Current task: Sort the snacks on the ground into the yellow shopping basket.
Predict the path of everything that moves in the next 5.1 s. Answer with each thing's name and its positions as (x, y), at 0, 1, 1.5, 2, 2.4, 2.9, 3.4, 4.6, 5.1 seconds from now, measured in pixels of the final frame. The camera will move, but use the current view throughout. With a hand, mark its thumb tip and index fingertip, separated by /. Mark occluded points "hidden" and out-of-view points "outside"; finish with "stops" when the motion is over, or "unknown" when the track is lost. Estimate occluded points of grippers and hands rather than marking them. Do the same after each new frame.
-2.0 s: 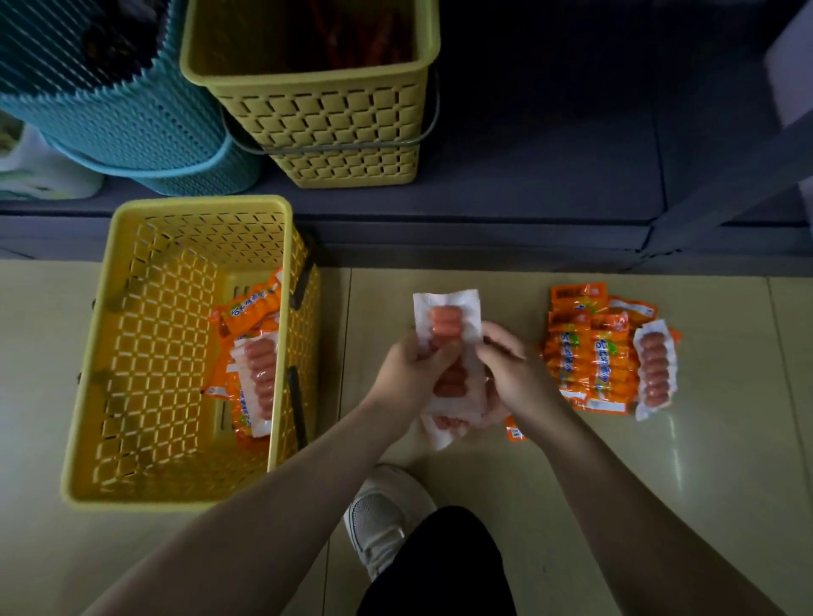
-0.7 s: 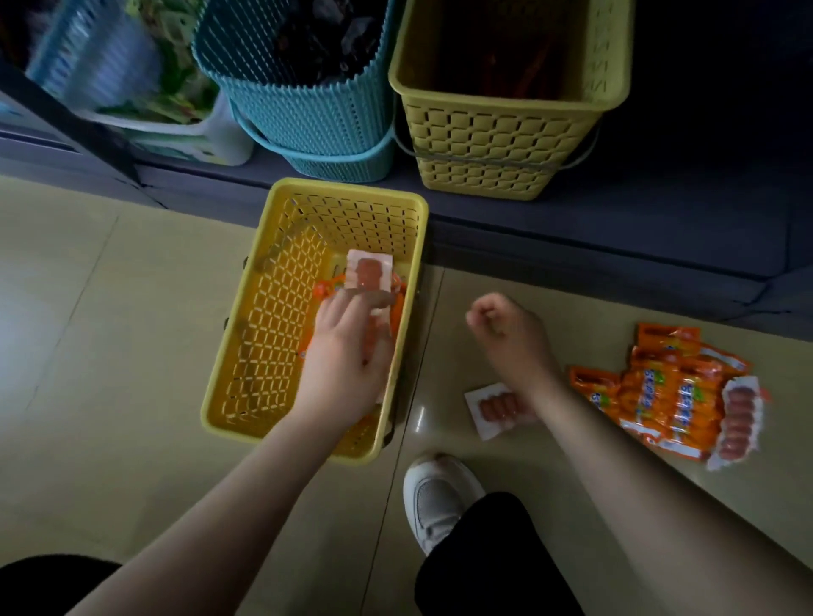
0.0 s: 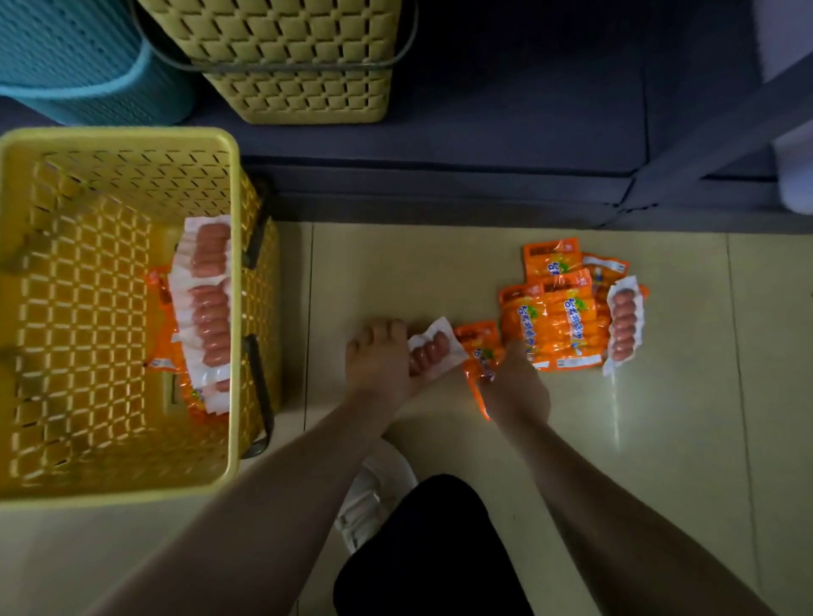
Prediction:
mini sausage packet, white back: (429, 352) (221, 346) (204, 325) stops
orange sausage packet: (480, 359) (195, 283) (136, 342) stops
orange sausage packet: (523, 324) (523, 324) (523, 324) (520, 351) (487, 343) (139, 290) (161, 341) stops
orange sausage packet: (574, 324) (574, 324) (568, 302) (547, 331) (559, 323) (267, 282) (215, 222) stops
orange sausage packet: (551, 263) (551, 263) (551, 263) (551, 263) (551, 263) (551, 263) (551, 263) (460, 297) (425, 302)
orange sausage packet: hidden hidden hidden hidden hidden (600, 299) (600, 299) (600, 299) (526, 285)
mini sausage packet, white back: hidden hidden hidden hidden hidden hidden hidden (565, 282) (503, 306)
left hand: (425, 368)/(399, 326) (177, 316)/(126, 267) (487, 339)/(489, 298) (521, 338)/(531, 265) (503, 340)/(475, 310) (98, 326)/(74, 315) (274, 349)/(288, 314) (485, 291)/(464, 280) (443, 293)/(423, 272)
right hand: (476, 360)/(508, 341) (371, 306)/(370, 289) (565, 319)/(597, 291) (543, 353)/(567, 338) (566, 307)/(581, 303) (231, 274)/(262, 247) (462, 348)/(462, 332) (508, 302)/(494, 295) (500, 321)/(532, 281)

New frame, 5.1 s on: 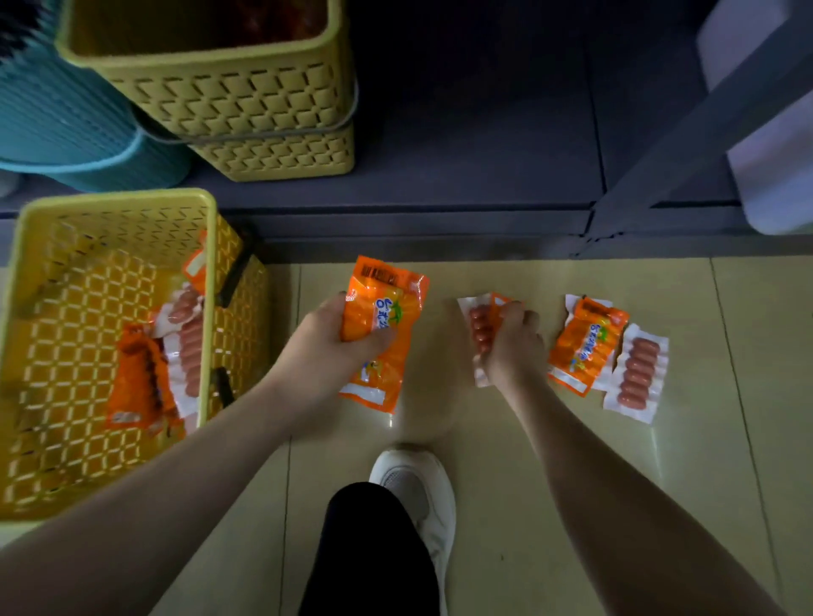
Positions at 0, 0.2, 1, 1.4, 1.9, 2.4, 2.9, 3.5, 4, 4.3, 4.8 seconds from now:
orange sausage packet: (381, 333) (224, 323) (145, 412) (145, 412) hidden hidden hidden hidden hidden hidden hidden
orange sausage packet: (499, 315) (406, 303) (185, 361) (185, 361) (185, 361) (185, 361) (185, 361) hidden hidden hidden hidden
mini sausage packet, white back: (480, 337) (374, 340) (372, 337) (329, 310) (146, 353) stops
orange sausage packet: (588, 344) (588, 344) (588, 344) (588, 344) (588, 344) (577, 334) (358, 354) (357, 368) (232, 310) (192, 301) (192, 301)
mini sausage packet, white back: (602, 376) (602, 376) (602, 376) (602, 376) (602, 376) (579, 306) (454, 345) (163, 354) (204, 386) (202, 392) (196, 405)
left hand: (397, 324)/(379, 305) (228, 301)/(220, 281) (265, 348)/(275, 305) (305, 316)/(294, 302) (158, 316)/(126, 293) (438, 325)/(445, 312) (446, 324)/(456, 335) (164, 300)/(184, 296) (174, 354)/(166, 313) (185, 339)/(198, 317) (448, 342)/(464, 334)
right hand: (478, 351)/(509, 311) (404, 285)/(414, 276) (388, 344)/(428, 326) (322, 338)/(317, 318) (374, 353)/(388, 311) (554, 346)/(606, 323) (430, 344)/(427, 326) (366, 370)/(368, 332) (206, 314)/(221, 288) (355, 319)/(362, 306) (608, 382)/(659, 366)

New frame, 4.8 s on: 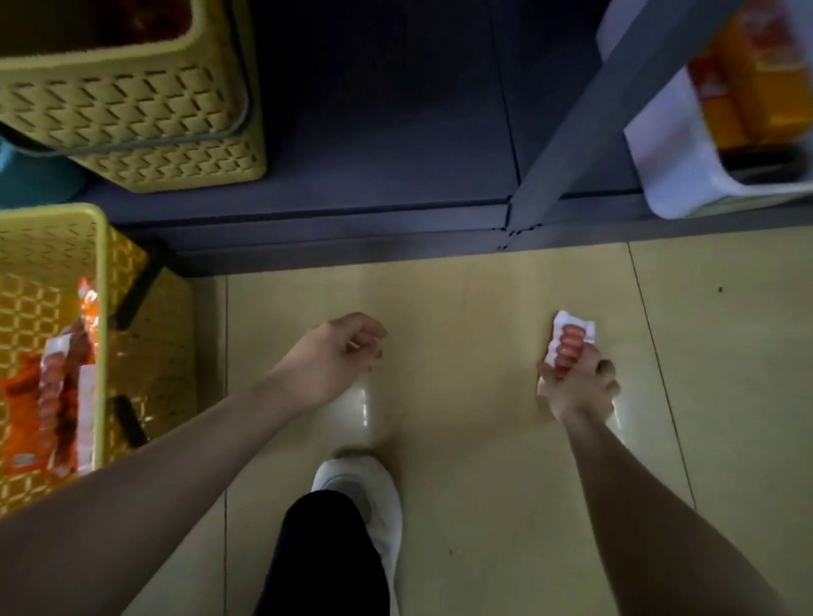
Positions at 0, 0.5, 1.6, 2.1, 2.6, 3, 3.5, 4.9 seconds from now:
yellow shopping basket: (70, 356) (70, 356) (103, 392) (321, 312) (371, 125) (389, 88) (377, 47) outside
yellow basket of red sausage sticks: (127, 83) (127, 83) (127, 83) (127, 83) (127, 83) (66, 7) (109, 55) (69, 2)
mini sausage packet, white back: (568, 349) (259, 341) (152, 4) stops
left hand: (373, 345)/(389, 335) (280, 316)/(284, 312) outside (143, 403)/(132, 290) (250, 159)/(229, 119) (174, 96)/outside (153, 210)/(184, 149) (67, 136)/(16, 8)
right hand: (544, 367)/(589, 348) (292, 315)/(284, 297) (170, 395)/(179, 394) (427, 340)/(421, 331) (392, 210)/(428, 146) (416, 295)/(404, 265) (383, 190)/(388, 183) (189, 148)/(229, 50)

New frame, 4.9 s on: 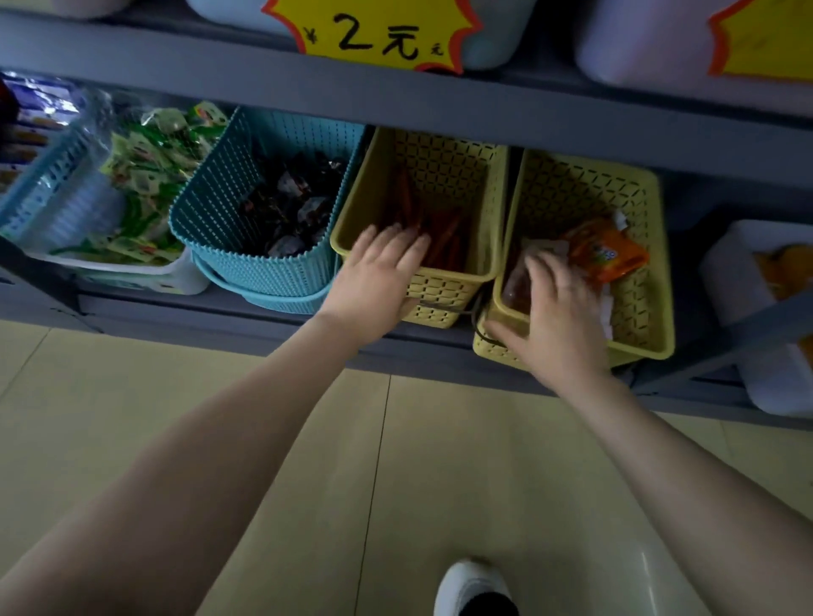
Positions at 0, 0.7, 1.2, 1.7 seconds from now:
yellow shopping basket: (582, 260) (600, 246) (607, 240) (607, 241)
left hand: (410, 292)/(420, 233) (423, 294)/(424, 284) (407, 264)/(407, 239) (306, 259)/(316, 222)
right hand: (490, 317)/(524, 271) (545, 303)/(555, 295) (478, 266)/(485, 227) (476, 277)/(457, 255)

